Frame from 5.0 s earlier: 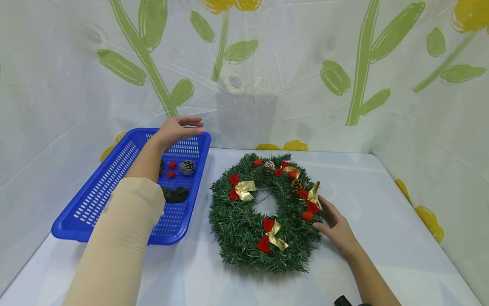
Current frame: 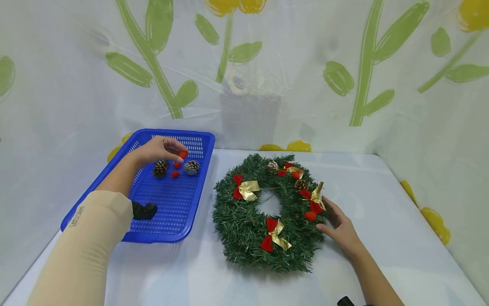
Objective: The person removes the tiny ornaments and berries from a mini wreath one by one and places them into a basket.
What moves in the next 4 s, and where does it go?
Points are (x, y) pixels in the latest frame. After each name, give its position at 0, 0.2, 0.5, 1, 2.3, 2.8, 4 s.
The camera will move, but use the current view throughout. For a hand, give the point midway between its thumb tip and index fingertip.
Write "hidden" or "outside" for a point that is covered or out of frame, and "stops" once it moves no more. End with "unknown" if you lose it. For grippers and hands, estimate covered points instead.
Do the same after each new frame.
small red berry: (183, 155) (182, 167) (183, 176) (191, 182) (188, 198) (188, 198) hidden
left hand: (181, 157) (182, 169) (183, 178) (190, 184) (190, 168) (200, 156) (241, 142)

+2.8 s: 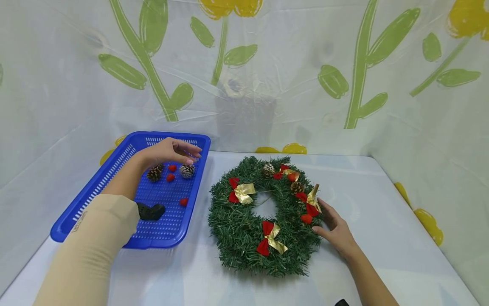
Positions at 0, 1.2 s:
left hand: (195, 158) (237, 145)

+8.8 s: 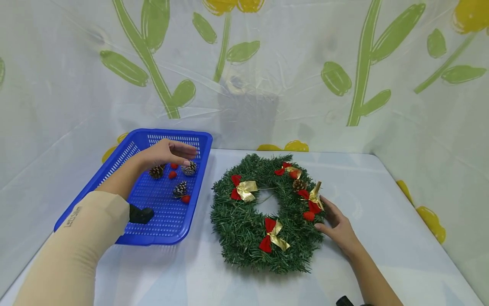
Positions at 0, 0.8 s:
left hand: (191, 158) (234, 142)

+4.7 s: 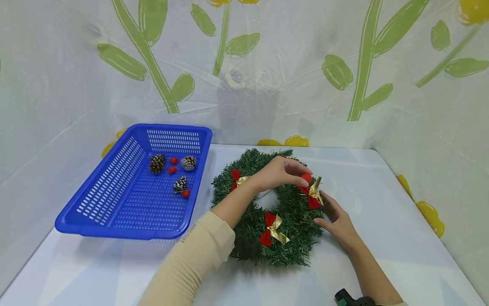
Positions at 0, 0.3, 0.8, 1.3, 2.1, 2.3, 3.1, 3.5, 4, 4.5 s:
small red berry: (306, 178) (297, 168) (276, 156) (247, 145) (194, 147) (184, 149) (164, 170) (167, 175) (170, 180) (169, 182)
left hand: (308, 179) (299, 169) (279, 157) (248, 147) (195, 148) (184, 151) (162, 173) (166, 179) (170, 180) (171, 161)

